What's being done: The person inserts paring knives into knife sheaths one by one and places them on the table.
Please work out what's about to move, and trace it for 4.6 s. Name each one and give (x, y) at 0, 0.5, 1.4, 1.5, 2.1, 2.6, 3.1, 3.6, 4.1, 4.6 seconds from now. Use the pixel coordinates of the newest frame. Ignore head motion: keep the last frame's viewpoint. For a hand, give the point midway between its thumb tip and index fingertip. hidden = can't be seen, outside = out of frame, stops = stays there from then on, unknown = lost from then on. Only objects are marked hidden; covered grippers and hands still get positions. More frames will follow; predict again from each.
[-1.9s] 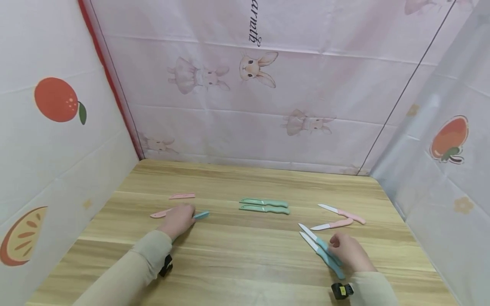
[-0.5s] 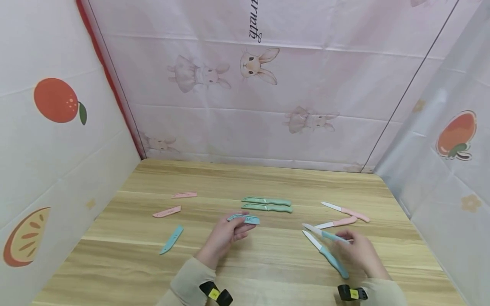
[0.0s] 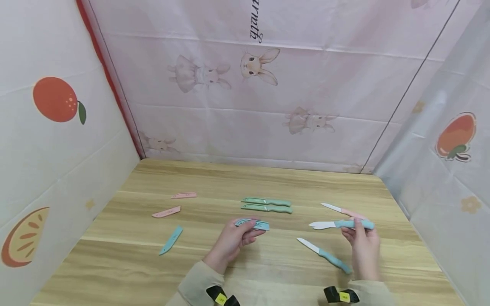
blue-handled paring knife: (340, 224) (308, 225) (302, 228) (302, 228) (299, 229) (297, 229) (295, 229) (294, 230) stops
right hand: (347, 214) (321, 219) (314, 222) (314, 222) (310, 222) (308, 223) (307, 224) (305, 224) stops

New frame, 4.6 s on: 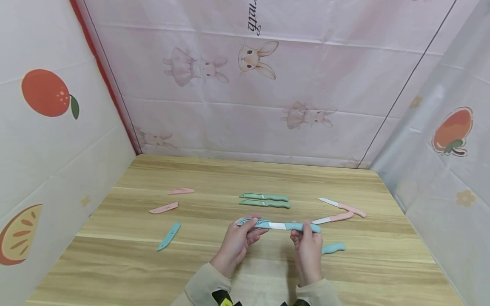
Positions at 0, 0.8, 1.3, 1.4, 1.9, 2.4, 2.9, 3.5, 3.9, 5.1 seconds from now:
blue-handled paring knife: (289, 226) (288, 226) (286, 226) (286, 226) (285, 227) (284, 227) (283, 228) (282, 228) (280, 228) (277, 229)
right hand: (301, 221) (299, 222) (298, 222) (298, 222) (295, 222) (294, 223) (293, 223) (293, 224) (291, 224) (287, 225)

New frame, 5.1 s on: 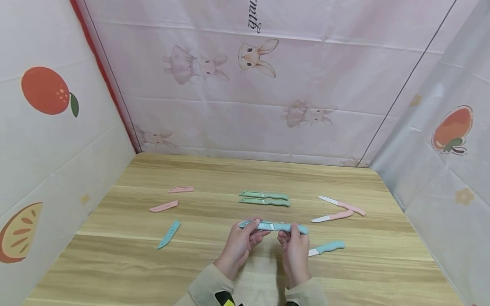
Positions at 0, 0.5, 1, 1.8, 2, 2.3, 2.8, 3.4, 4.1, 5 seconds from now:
blue knife sheath: (256, 225) (258, 217) (255, 206) stops
blue-handled paring knife: (276, 227) (277, 220) (273, 208) (269, 211) stops
left hand: (256, 219) (243, 213) (238, 206) (239, 214) (239, 213) (239, 212) (240, 212) (222, 209) (167, 216) (170, 232)
right hand: (287, 223) (297, 220) (297, 212) (285, 215) (283, 218) (281, 217) (283, 217) (294, 217) (313, 224) (322, 245)

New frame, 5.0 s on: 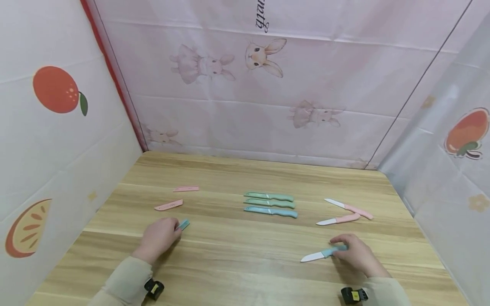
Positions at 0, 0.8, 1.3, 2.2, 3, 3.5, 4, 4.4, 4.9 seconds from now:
blue knife sheath: (179, 229) (210, 213) (228, 215) (251, 221) stops
blue-handled paring knife: (325, 253) (325, 254) (326, 233) (301, 224) (294, 224) (292, 225) (291, 226) stops
left hand: (175, 231) (207, 215) (227, 211) (252, 217) stops
right hand: (328, 248) (331, 257) (328, 224) (311, 218) (304, 219) (302, 219) (302, 221) stops

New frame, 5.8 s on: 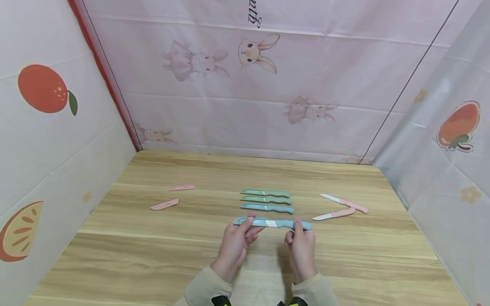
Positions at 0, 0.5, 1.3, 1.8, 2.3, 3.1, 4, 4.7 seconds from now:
blue knife sheath: (250, 222) (251, 223) (254, 225) (255, 225) (262, 221) (257, 211) (254, 218) (255, 216)
blue-handled paring knife: (280, 224) (280, 224) (277, 226) (276, 227) (281, 220) (275, 211) (270, 219) (271, 218)
left hand: (250, 216) (252, 217) (253, 218) (255, 219) (249, 218) (238, 212) (242, 221) (239, 218)

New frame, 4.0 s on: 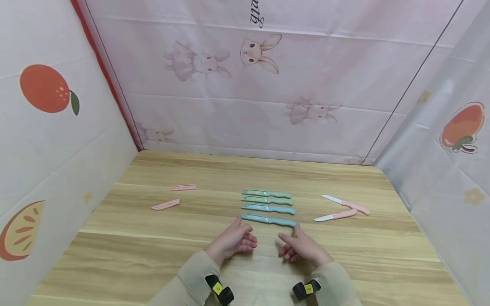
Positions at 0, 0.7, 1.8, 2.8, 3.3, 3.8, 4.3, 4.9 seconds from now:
pink knife sheath: (166, 205) (166, 205) (166, 205) (175, 202) (191, 199) (213, 209) (240, 214) (251, 217)
pink-handled paring knife: (335, 216) (335, 216) (335, 216) (337, 214) (337, 215) (333, 218) (323, 206) (303, 213)
left hand: (243, 222) (240, 219) (169, 206) (173, 205) (191, 201) (215, 208) (239, 211) (250, 213)
right hand: (287, 227) (286, 227) (337, 219) (342, 214) (338, 215) (337, 226) (321, 206) (313, 208)

